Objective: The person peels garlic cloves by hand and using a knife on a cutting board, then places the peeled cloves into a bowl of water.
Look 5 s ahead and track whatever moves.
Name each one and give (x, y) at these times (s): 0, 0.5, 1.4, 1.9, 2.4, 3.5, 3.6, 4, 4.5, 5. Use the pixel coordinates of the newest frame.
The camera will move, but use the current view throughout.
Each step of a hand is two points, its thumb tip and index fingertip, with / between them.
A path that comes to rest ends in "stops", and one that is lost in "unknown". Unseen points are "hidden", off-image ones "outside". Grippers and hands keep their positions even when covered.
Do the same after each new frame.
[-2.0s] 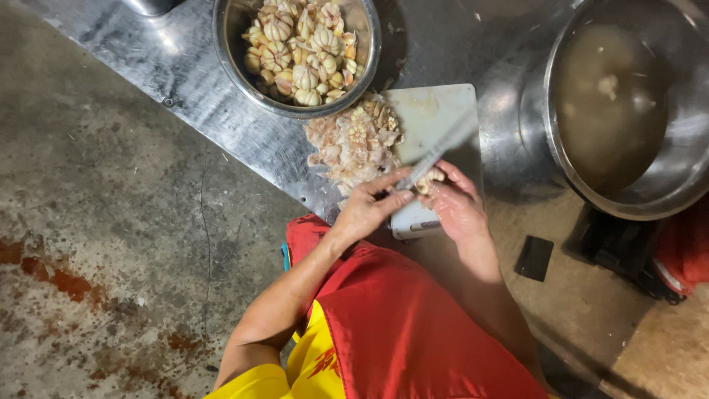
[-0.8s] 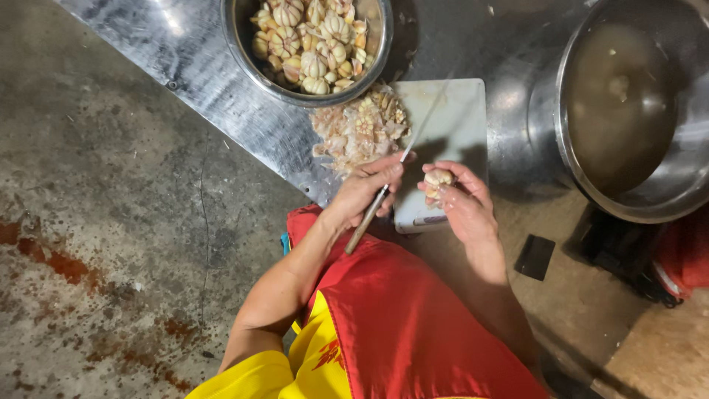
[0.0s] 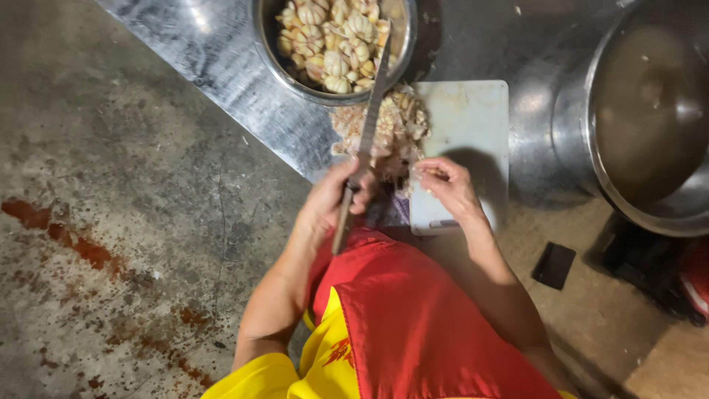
long knife with wooden handle: (366, 144) (386, 155) (449, 167) (452, 178) (413, 158) (427, 176) (427, 181) (412, 160) (470, 195) (462, 193)
garlic bulb with loose cloves: (430, 177) (403, 182) (433, 174) (437, 175) (439, 184) (447, 179) (451, 180) (458, 175) (455, 178) (453, 179)
left hand: (353, 160)/(373, 158) (372, 168)/(384, 177) (421, 204)/(418, 170) (429, 212)/(429, 169) (400, 173)/(413, 179) (415, 187)/(431, 175) (421, 191)/(434, 174) (408, 174)/(413, 153) (442, 225)/(440, 173) (438, 224)/(438, 178)
right hand: (422, 177)/(421, 166) (397, 180)/(389, 169) (439, 178)/(435, 154) (438, 186)/(435, 161) (447, 192)/(441, 168) (451, 189)/(447, 166) (456, 188)/(448, 165) (450, 197)/(447, 170) (452, 202)/(449, 174) (449, 202)/(445, 184)

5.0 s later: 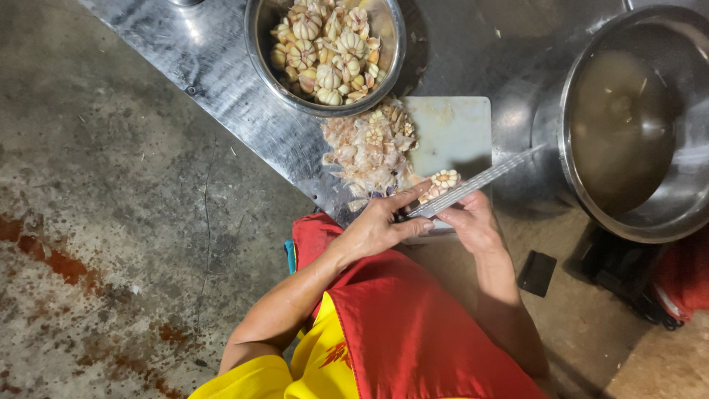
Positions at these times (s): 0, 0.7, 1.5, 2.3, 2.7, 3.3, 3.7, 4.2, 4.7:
long knife with wooden handle: (449, 198) (413, 188) (409, 184) (425, 175) (392, 151) (364, 166) (378, 171) (397, 177) (345, 169)
garlic bulb with loose cloves: (440, 186) (433, 188) (429, 180) (426, 200) (429, 201) (401, 203) (426, 195) (416, 182) hidden
left hand: (427, 228)/(425, 185) (407, 191)/(420, 188) (403, 188)/(417, 182) (423, 201)/(421, 181) (396, 177)/(395, 175) (364, 178)/(366, 154) (379, 185)/(381, 179) (398, 193)/(403, 171) (353, 180)/(352, 173)
right hand: (436, 208)/(432, 191) (436, 198)/(426, 185) (427, 193)/(414, 180) (413, 212)/(414, 198) (429, 207)/(416, 179) (398, 208)/(394, 199) (428, 194)/(419, 184) (414, 179)/(411, 168) (377, 76)/(392, 53)

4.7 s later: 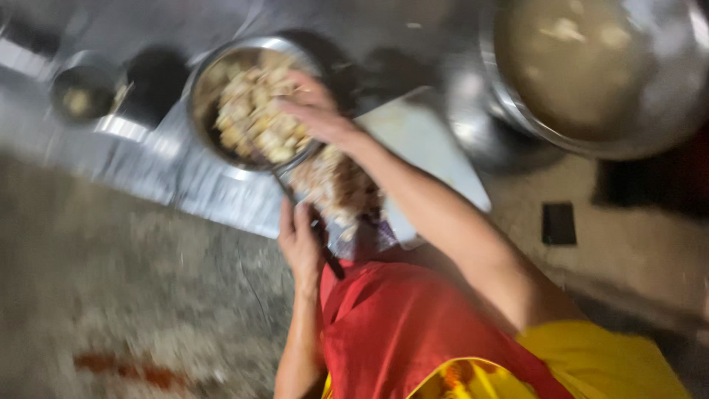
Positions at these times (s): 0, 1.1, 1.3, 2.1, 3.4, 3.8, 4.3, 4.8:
long knife with wooden handle: (294, 199) (397, 177) (396, 203) (357, 200) (369, 199) (376, 187) (357, 212) (379, 182)
small whole garlic bulb: hidden hidden (562, 75) (388, 172) (385, 173) (385, 172) (392, 176) (373, 186)
left hand: (302, 207)/(303, 199) (378, 201)/(382, 184) (381, 224)/(387, 209) (351, 227)/(348, 218) (353, 229)/(350, 220) (372, 207)/(368, 199) (338, 247)/(334, 240) (373, 216)/(357, 186)
right hand: (281, 108)/(290, 80) (525, 97)/(521, 92) (554, 81)/(556, 62) (385, 183)/(388, 165) (391, 180)/(392, 166) (389, 179)/(391, 165) (392, 180)/(395, 165) (384, 192)/(381, 174)

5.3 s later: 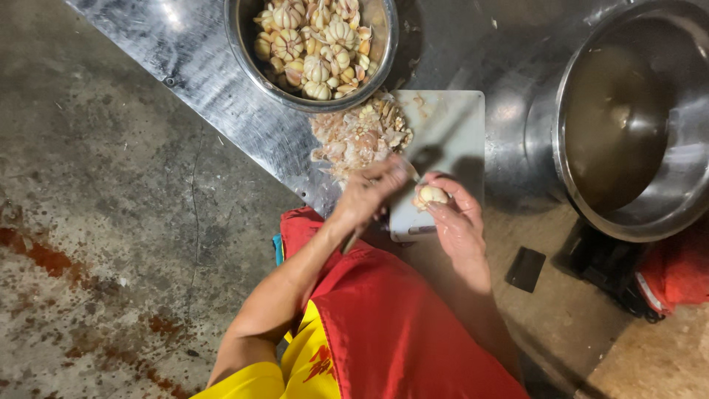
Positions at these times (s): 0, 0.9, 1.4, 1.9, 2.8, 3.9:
long knife with wooden handle: (397, 177) (433, 148) (479, 193) (442, 157) (407, 205) (455, 201)
small whole garlic bulb: (431, 196) (451, 193) (446, 196) (442, 199) (430, 204) (446, 207)
left hand: (397, 180)/(397, 175) (422, 181)/(422, 162) (463, 223)/(458, 187) (442, 180)/(424, 155) (415, 202)/(419, 188) (441, 227)/(440, 196)
right hand: (434, 204)/(435, 182) (455, 201)/(455, 180) (467, 205)/(459, 180) (444, 205)/(445, 187) (439, 211)/(435, 191) (437, 212)/(433, 190)

